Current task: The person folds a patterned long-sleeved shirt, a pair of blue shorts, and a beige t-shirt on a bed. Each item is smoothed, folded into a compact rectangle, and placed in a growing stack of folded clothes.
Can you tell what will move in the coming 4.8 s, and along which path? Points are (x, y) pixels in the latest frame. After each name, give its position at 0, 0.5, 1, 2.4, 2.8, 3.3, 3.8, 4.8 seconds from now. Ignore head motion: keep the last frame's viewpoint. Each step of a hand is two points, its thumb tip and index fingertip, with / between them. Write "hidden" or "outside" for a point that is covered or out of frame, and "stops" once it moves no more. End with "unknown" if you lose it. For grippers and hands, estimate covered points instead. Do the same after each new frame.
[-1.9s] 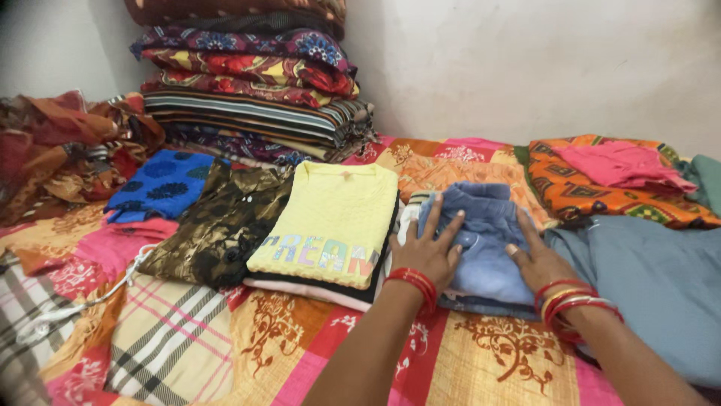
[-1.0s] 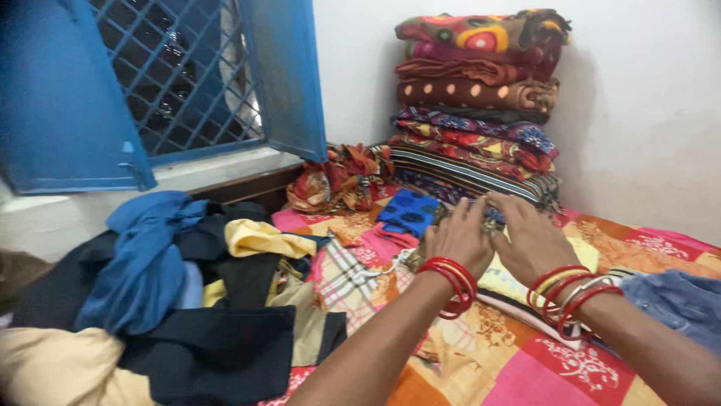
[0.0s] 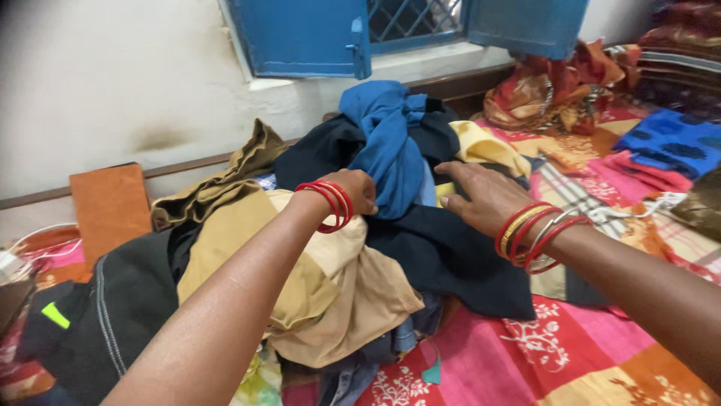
beige t-shirt: (351, 288) (345, 281) (368, 239) outside outside outside outside outside
left hand: (374, 213)/(369, 202) (317, 214)/(316, 211) (455, 159)/(440, 134) outside outside (668, 371)/(648, 346) outside/(709, 319) outside
right hand: (442, 200)/(439, 166) (386, 238)/(382, 209) (441, 176)/(432, 177) outside outside outside outside outside

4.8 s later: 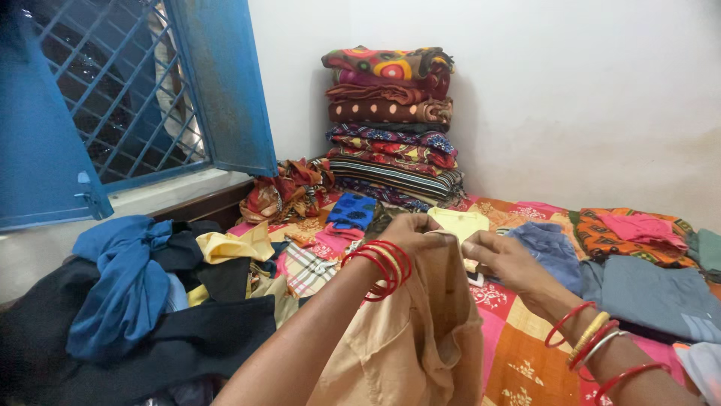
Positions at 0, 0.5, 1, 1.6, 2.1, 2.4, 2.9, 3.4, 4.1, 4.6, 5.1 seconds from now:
beige t-shirt: (411, 327) (422, 350) (452, 376) (463, 383) (498, 385) (483, 376) (517, 354) (507, 367) (503, 352) (497, 356) (476, 353)
left hand: (445, 237)/(441, 237) (399, 275)/(394, 275) (431, 303)/(430, 295) (456, 318)/(454, 308) (516, 340)/(504, 334) (483, 291)/(479, 289) (497, 282)/(492, 278) (486, 329)/(468, 312) (512, 265)/(526, 283) (467, 329)/(476, 294) (437, 264)/(444, 276)
right hand: (458, 249)/(458, 254) (464, 261)/(453, 262) (516, 310)/(499, 304) (526, 322)/(512, 306) (564, 321)/(548, 307) (522, 347)/(510, 328) (563, 301)/(555, 292) (555, 303)/(542, 298) (533, 322)/(538, 291) (572, 285)/(556, 281) (554, 321)/(573, 316)

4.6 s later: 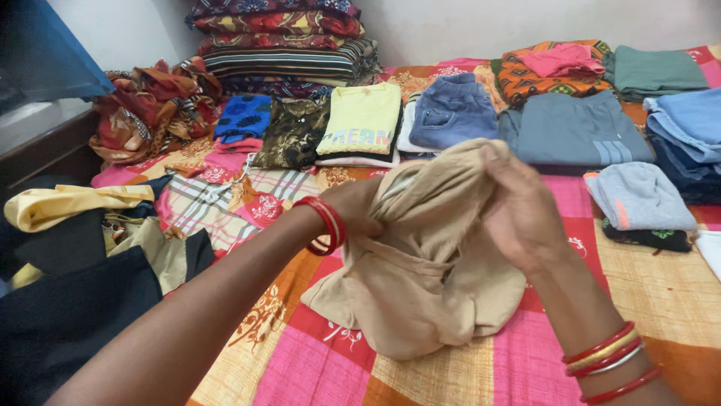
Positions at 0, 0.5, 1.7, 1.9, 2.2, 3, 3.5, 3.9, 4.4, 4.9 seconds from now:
beige t-shirt: (422, 257) (409, 255) (405, 263) (408, 268) (417, 262) (429, 261) (433, 224) (432, 243) (433, 254) (429, 241)
left hand: (390, 235)/(399, 192) (349, 168)/(362, 180) (412, 173)/(415, 181) (433, 218)/(421, 193) (426, 189)/(421, 186) (426, 198)/(432, 192) (356, 159)/(369, 161) (421, 180)/(435, 176) (420, 227)/(433, 203) (397, 165)/(423, 167)
right hand: (494, 152)/(475, 153) (486, 200)/(508, 188) (420, 210)/(415, 198) (428, 215)/(445, 174) (437, 205)/(433, 215) (441, 203)/(431, 190) (504, 168)/(498, 159) (455, 203)/(439, 184) (474, 184)/(441, 185) (460, 192)/(455, 180)

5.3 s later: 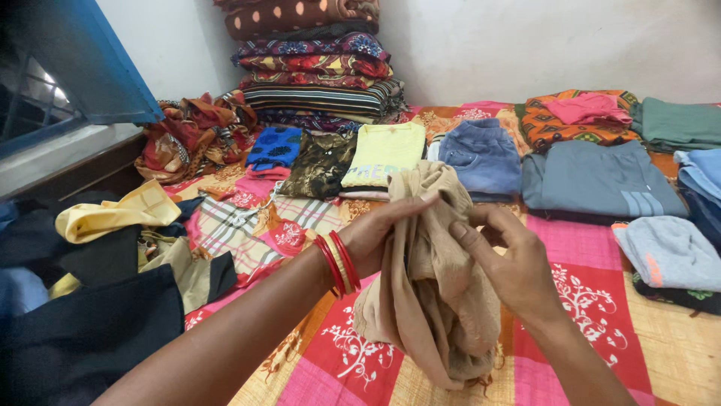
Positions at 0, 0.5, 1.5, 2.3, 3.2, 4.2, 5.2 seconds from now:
beige t-shirt: (434, 276) (434, 257) (420, 252) (432, 283) (422, 310) (366, 208) (290, 223)
left hand: (429, 202)/(451, 206) (296, 216)/(296, 226) (336, 209)/(335, 210) (358, 239)/(354, 231) (402, 260)/(419, 255) (321, 67)/(377, 91) (215, 111)/(258, 110)
right hand: (467, 227)/(467, 222) (634, 194)/(643, 194) (528, 211)/(523, 199) (504, 229)/(479, 219) (472, 238)/(451, 234) (409, 87)/(384, 139) (314, 45)/(308, 39)

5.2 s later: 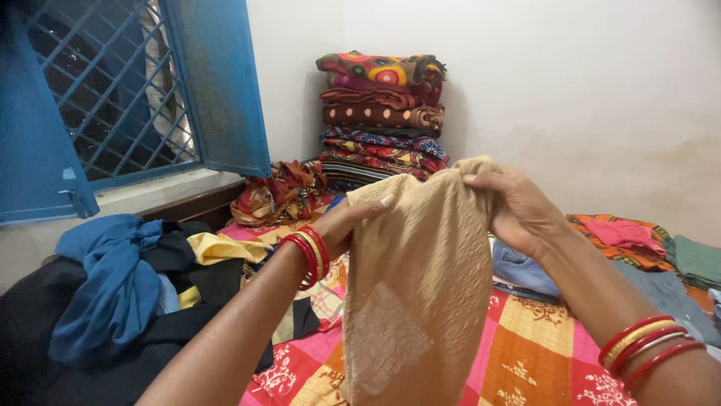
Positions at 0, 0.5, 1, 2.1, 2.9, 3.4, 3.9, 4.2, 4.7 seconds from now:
beige t-shirt: (419, 288) (479, 309) (408, 182) (418, 338) (408, 343) (427, 335) (440, 355) (437, 348) (439, 344)
left hand: (386, 202)/(396, 201) (360, 379)/(354, 349) (304, 146)/(293, 133) (495, 353)/(485, 359) (465, 322)/(475, 334) (566, 348)/(538, 322) (528, 339)/(517, 331) (433, 398)/(423, 377) (381, 349)/(374, 345)
right hand: (467, 177)/(461, 172) (579, 145)/(586, 130) (613, 151)/(603, 136) (508, 387)/(500, 376) (545, 348)/(553, 349) (568, 341)/(566, 313) (673, 351)/(687, 335) (612, 357)/(609, 348) outside/(420, 395)

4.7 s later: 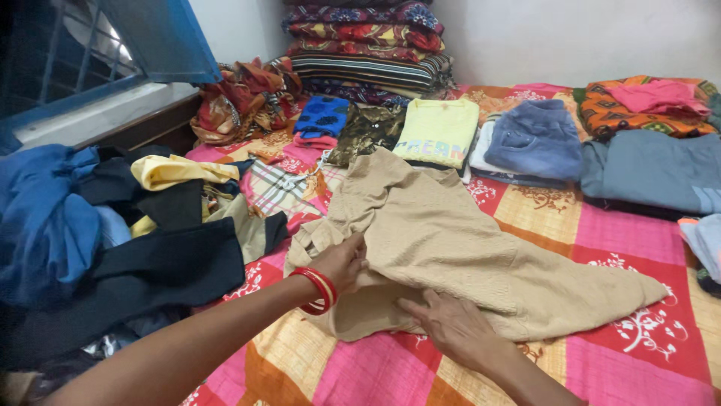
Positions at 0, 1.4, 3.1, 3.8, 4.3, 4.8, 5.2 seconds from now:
beige t-shirt: (428, 250) (431, 148) (407, 223) (402, 248) (418, 269) (415, 262) (430, 271)
left hand: (365, 261)/(357, 258) (294, 111)/(283, 66) (315, 223)/(311, 213) (365, 371)/(367, 360) (358, 353)/(362, 346) (302, 209)/(309, 204) (371, 342)/(378, 344)
right hand: (426, 320)/(409, 301) (583, 82)/(578, 44) (372, 316)/(369, 313) (559, 241)/(571, 237) (603, 254)/(609, 265) (597, 253)/(602, 274) (627, 242)/(623, 252)

